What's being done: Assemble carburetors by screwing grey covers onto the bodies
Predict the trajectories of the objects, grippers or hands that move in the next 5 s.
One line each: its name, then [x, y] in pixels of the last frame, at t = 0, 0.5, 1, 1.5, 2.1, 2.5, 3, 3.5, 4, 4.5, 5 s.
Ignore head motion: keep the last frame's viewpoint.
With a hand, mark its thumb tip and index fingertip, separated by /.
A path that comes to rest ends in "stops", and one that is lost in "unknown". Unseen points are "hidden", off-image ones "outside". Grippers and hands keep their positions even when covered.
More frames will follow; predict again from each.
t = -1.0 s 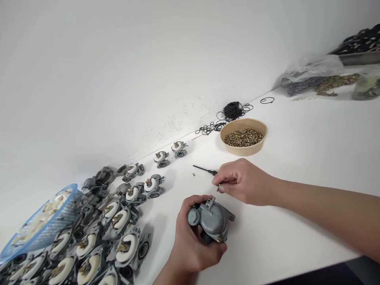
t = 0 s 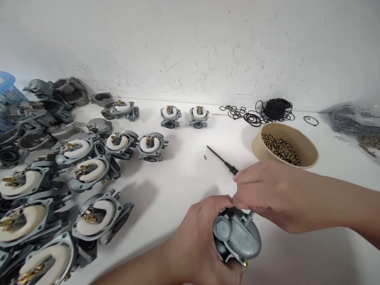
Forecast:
carburetor with grey cover: [237, 236] [238, 234] [239, 234] [238, 231] [227, 204] [220, 198] [221, 199] stops
red-handled screwdriver: [234, 170] [234, 170] [234, 170] [234, 170] [236, 172] [264, 167] [294, 182] hidden hidden hidden hidden
left hand: [236, 257]/[239, 207] [237, 260]/[237, 207] [239, 258]/[238, 202] [238, 257]/[236, 202] [236, 232]/[217, 178] [232, 224]/[211, 173] [232, 226]/[213, 174] [233, 228]/[215, 176] stops
right hand: [252, 201]/[252, 213] [251, 199]/[251, 213] [244, 203]/[240, 223] [243, 189]/[245, 197] [241, 181]/[242, 166] [268, 175]/[274, 166] unknown

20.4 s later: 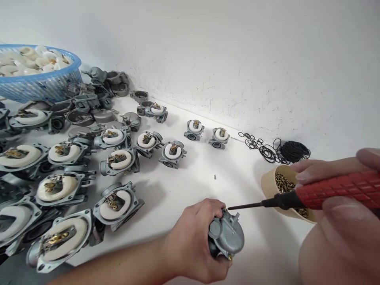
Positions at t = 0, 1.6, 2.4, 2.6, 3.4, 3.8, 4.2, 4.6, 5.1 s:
red-handled screwdriver: hidden [267, 208] [275, 205] [275, 205] [271, 212] [270, 217] [268, 210] stops
left hand: [224, 259]/[222, 219] [225, 258]/[222, 222] [227, 252]/[223, 216] [228, 252]/[223, 216] [229, 256]/[223, 218] stops

